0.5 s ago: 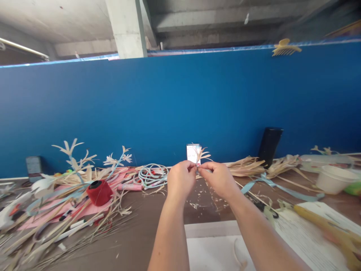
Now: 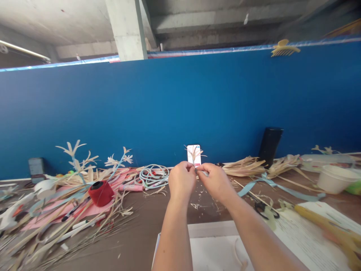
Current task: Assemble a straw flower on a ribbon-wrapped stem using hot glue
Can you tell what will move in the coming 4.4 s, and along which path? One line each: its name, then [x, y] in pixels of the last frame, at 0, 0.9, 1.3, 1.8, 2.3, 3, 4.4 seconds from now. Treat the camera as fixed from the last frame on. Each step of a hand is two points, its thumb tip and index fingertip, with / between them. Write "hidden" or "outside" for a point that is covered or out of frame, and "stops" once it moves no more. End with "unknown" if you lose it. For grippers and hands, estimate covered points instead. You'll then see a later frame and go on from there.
long light blue ribbon: [247, 187] [253, 184] [255, 181] [254, 183] [254, 183] [252, 185] [250, 184]
left hand: [194, 167]/[194, 168] [199, 165]/[200, 163] [200, 168]/[202, 169] [201, 169]/[197, 173] [198, 167]/[196, 171] [197, 168]/[197, 171] [197, 167]/[193, 172]
right hand: [200, 171]/[194, 170] [201, 171]/[199, 173] [201, 174]/[198, 175] [201, 176]/[203, 178] [202, 172]/[200, 175] [201, 172]/[200, 176] [199, 173]/[198, 179]

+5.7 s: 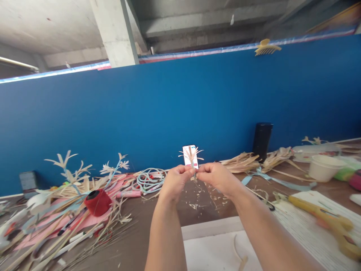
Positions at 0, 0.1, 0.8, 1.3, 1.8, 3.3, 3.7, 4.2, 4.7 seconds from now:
right hand: [198, 175]/[202, 179] [198, 175]/[201, 179] [199, 173]/[199, 175] [197, 170]/[199, 176] [198, 169]/[196, 173] [198, 172]/[199, 179] [198, 173]/[198, 180] [197, 173]/[195, 179] [196, 174]/[195, 179]

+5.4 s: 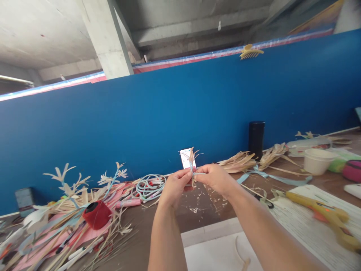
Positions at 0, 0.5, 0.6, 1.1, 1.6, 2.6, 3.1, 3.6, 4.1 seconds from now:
straw flower on wire stem: [192, 165] [191, 163] [191, 162] [189, 161] [190, 164] [187, 163] [184, 163] [184, 162] [190, 161]
left hand: [193, 171]/[196, 169] [193, 169]/[194, 169] [192, 169]/[193, 169] [189, 168]/[192, 168] [191, 170]/[192, 171] [189, 169]/[189, 172] [188, 168]/[187, 171] [190, 168]/[187, 172] [191, 164]/[191, 167]

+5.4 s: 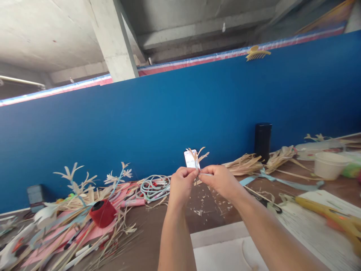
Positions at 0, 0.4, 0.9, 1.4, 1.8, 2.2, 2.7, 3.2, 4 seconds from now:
right hand: [200, 175]/[203, 181] [200, 174]/[201, 178] [199, 175]/[197, 178] [198, 175]/[199, 180] [197, 174]/[196, 179] [197, 172]/[198, 179] [200, 172]/[199, 177] [200, 172]/[202, 179] [202, 172]/[201, 176]

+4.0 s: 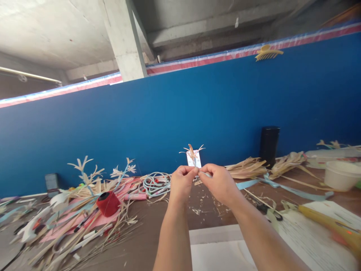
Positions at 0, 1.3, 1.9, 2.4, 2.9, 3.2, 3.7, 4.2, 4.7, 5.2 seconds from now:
long light blue ribbon: [248, 184] [265, 186] [264, 187] [262, 188] [261, 187] [258, 187] [257, 188] [258, 188] [260, 188] [261, 189]
left hand: [199, 168]/[197, 170] [200, 168]/[195, 173] [201, 172]/[195, 177] [198, 173]/[193, 177] [198, 174]/[194, 178] [198, 175]/[194, 179] [198, 172]/[193, 176] [199, 169]/[193, 174] [199, 169]/[197, 174] [198, 171]/[199, 173]
right hand: [201, 173]/[200, 177] [200, 171]/[202, 180] [204, 178]/[199, 181] [202, 183]/[197, 183] [202, 177]/[201, 184] [201, 180]/[197, 181] [198, 178]/[198, 182] [199, 176]/[197, 178] [200, 176]/[199, 177] [199, 178]/[199, 181]

